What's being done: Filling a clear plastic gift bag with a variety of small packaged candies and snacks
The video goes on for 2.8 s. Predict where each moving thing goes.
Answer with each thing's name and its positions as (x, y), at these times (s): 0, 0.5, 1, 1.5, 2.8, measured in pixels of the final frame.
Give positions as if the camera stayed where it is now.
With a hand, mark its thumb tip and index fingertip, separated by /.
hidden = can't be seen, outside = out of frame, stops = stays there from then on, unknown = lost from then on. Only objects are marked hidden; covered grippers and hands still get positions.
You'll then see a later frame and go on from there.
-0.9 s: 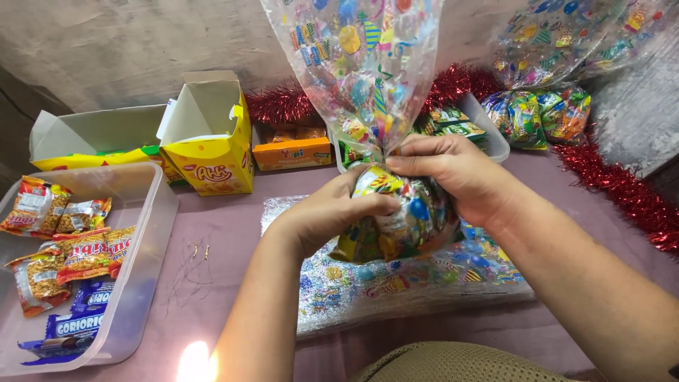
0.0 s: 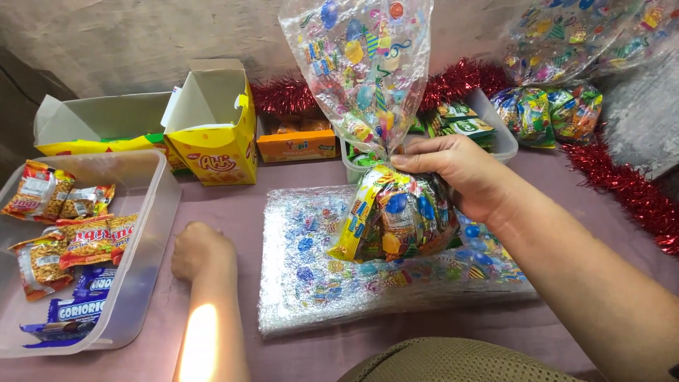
left hand: (217, 235)/(202, 241) (221, 181)/(226, 187) (319, 152)/(324, 152) (373, 171)/(342, 124) (369, 171)/(372, 173)

